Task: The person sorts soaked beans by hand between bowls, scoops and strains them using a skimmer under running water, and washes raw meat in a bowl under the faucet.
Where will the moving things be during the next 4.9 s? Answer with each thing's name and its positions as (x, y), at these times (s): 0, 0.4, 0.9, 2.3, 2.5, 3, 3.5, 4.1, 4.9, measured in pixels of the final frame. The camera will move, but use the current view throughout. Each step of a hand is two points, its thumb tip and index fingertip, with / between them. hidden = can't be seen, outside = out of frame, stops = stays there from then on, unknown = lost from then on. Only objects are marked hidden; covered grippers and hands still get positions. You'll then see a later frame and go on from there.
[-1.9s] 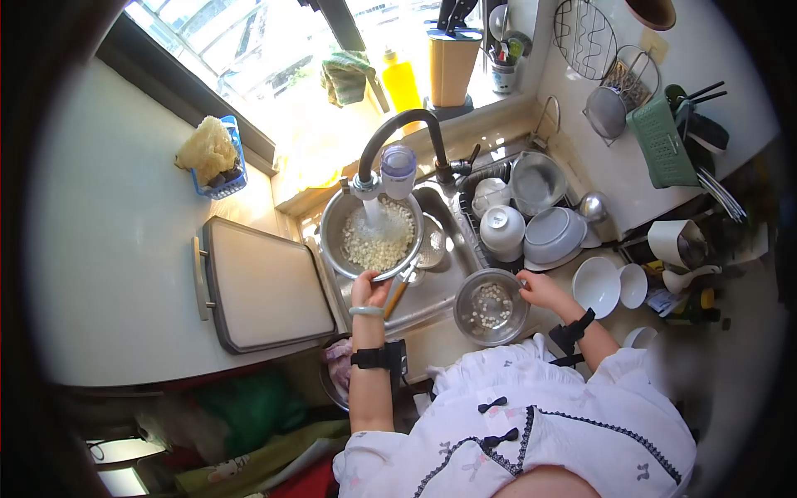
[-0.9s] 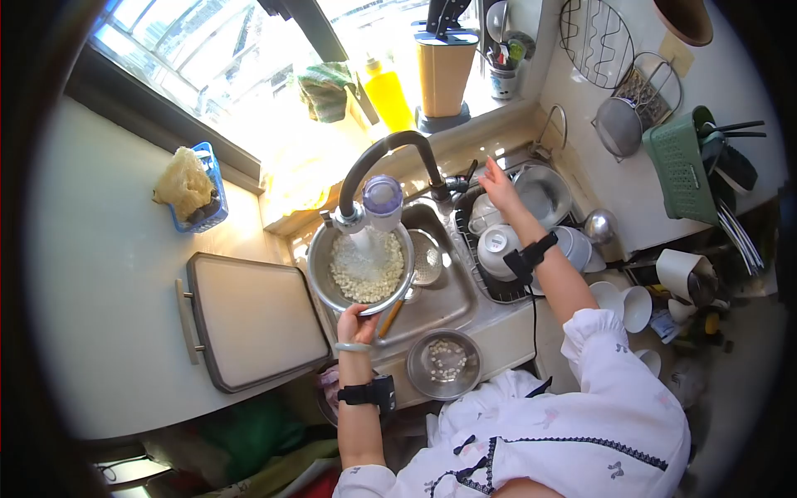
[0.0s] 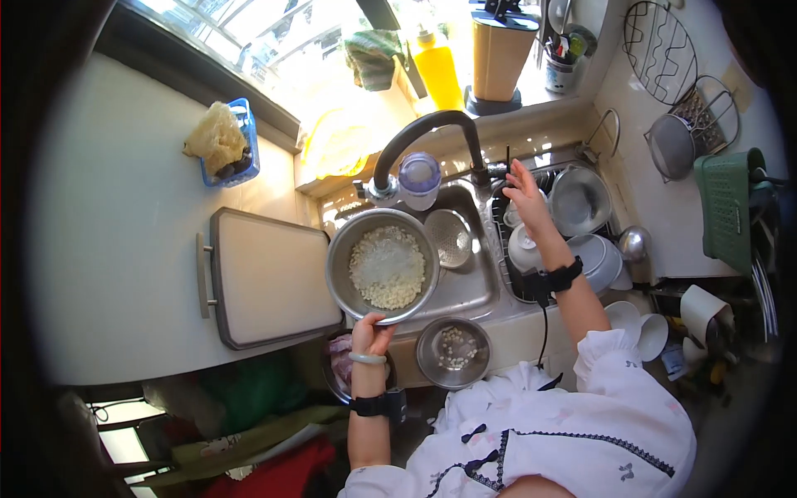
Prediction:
large steel bowl: (382, 266) (370, 321) (381, 377) (393, 387) (392, 389) (396, 391) (393, 395) (390, 399) (396, 394)
left hand: (379, 316)/(380, 305) (371, 375)/(369, 357) (387, 428)/(384, 409) (407, 435)/(401, 420) (406, 435)/(400, 421) (410, 439)/(403, 422) stops
right hand: (505, 189)/(514, 160) (417, 318)/(401, 300) (408, 397)/(385, 384) (422, 419)/(412, 418) (406, 401)/(395, 401) (426, 417)/(413, 412) (406, 399)/(399, 399) (454, 360)/(441, 356) (414, 406)/(387, 392)

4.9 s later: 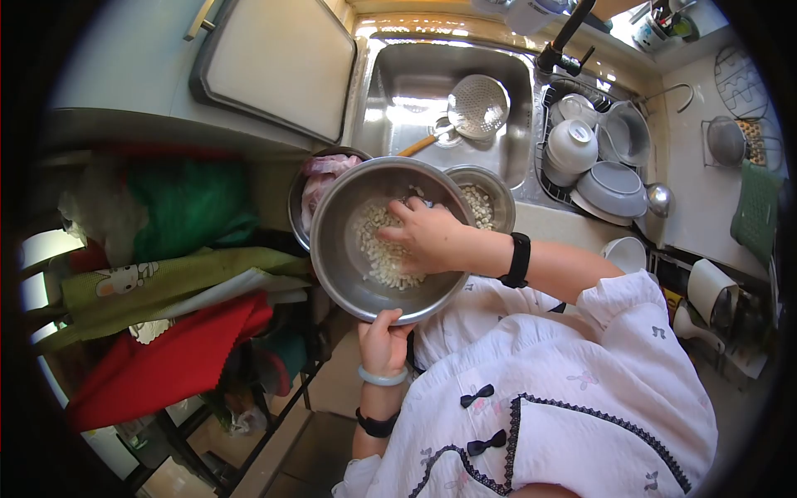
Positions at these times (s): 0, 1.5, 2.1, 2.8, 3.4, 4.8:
right hand: (413, 264)/(383, 234) (427, 288)/(406, 271) (418, 239)/(410, 237) (470, 221)/(460, 215) (449, 217)/(437, 210) (421, 246)/(412, 245)

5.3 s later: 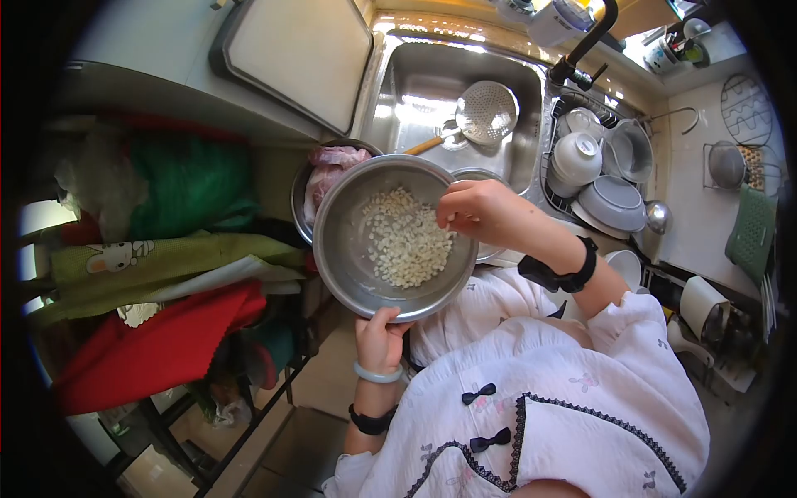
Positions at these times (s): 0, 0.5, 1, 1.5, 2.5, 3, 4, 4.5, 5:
right hand: (456, 230)/(448, 225) (490, 223)/(480, 213) (420, 259)/(421, 215) (412, 293)/(396, 289) (422, 258)/(414, 254) (477, 209)/(470, 201) (415, 240)/(383, 232) (451, 273)/(436, 274) (438, 253)/(430, 255)

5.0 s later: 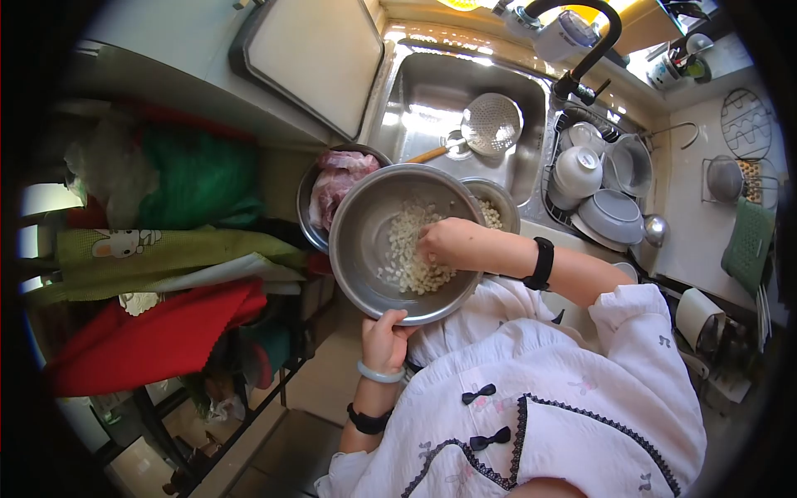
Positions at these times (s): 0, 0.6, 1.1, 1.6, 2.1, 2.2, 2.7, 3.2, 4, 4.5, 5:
right hand: (440, 258)/(432, 260) (485, 226)/(480, 221) (462, 229)/(451, 216) (423, 270)/(402, 244) (436, 273)/(426, 270) (437, 252)/(429, 250) (435, 250)/(430, 248) (493, 229)/(485, 223) (419, 264)/(397, 245) (428, 295)/(419, 291) (436, 256)/(429, 255)

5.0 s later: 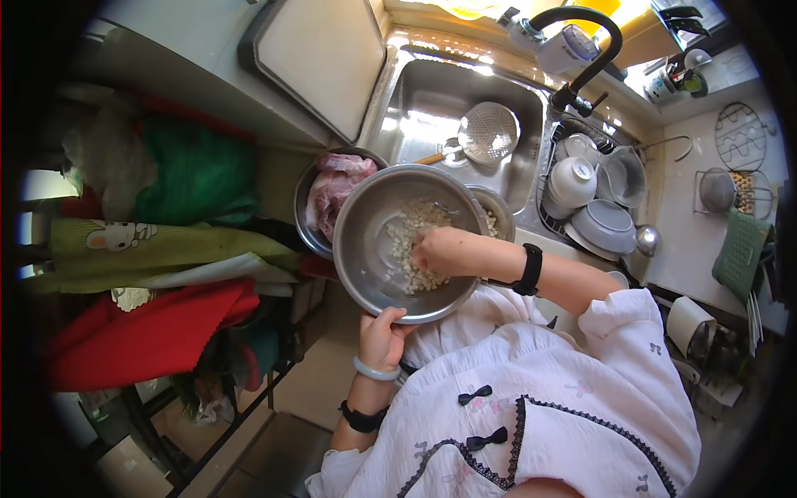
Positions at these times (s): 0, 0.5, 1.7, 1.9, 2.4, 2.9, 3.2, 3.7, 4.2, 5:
large steel bowl: (411, 243) (404, 241) (399, 244) (404, 243) (411, 244) (406, 242) (399, 243) (389, 244) (396, 242) (413, 244)
left hand: (399, 311)/(395, 287) (396, 311)/(391, 285) (391, 313)/(387, 290) (395, 312)/(391, 289) (401, 312)/(394, 286) (397, 310)/(389, 285) (394, 311)/(389, 287) (384, 312)/(376, 286) (390, 313)/(384, 286) (402, 311)/(394, 284)
right hand: (432, 261)/(426, 260) (453, 244)/(441, 240) (418, 238)/(402, 224) (432, 274)/(412, 255) (431, 274)/(425, 274) (432, 268)/(426, 269) (447, 253)/(435, 249) (485, 240)/(476, 238) (418, 236)/(403, 220) (423, 304)/(413, 296)

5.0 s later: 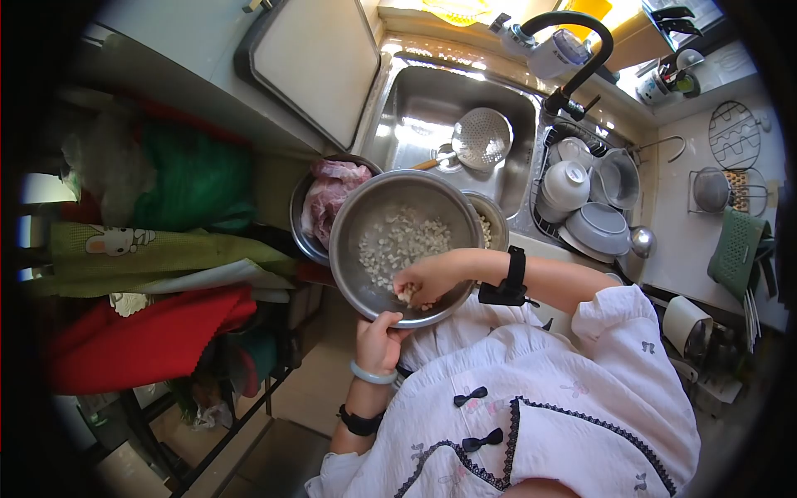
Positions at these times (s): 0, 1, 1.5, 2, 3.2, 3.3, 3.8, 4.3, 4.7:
large steel bowl: (407, 249) (399, 250) (389, 254) (376, 256) (409, 254) (409, 254) (400, 254) (386, 255) (373, 257)
left hand: (397, 315)/(388, 289) (390, 316)/(389, 293) (380, 320)/(377, 295) (371, 323)/(369, 300) (397, 319)/(393, 296) (396, 319)/(392, 296) (390, 320)/(387, 297) (378, 320)/(374, 297) (369, 323)/(364, 300)
right hand: (418, 308)/(407, 301) (426, 275)/(418, 273) (460, 218)/(455, 219) (477, 221)/(466, 214) (422, 293)/(408, 288) (424, 264)/(412, 259) (425, 276)/(417, 276) (454, 245)/(444, 243) (476, 246)/(464, 239)

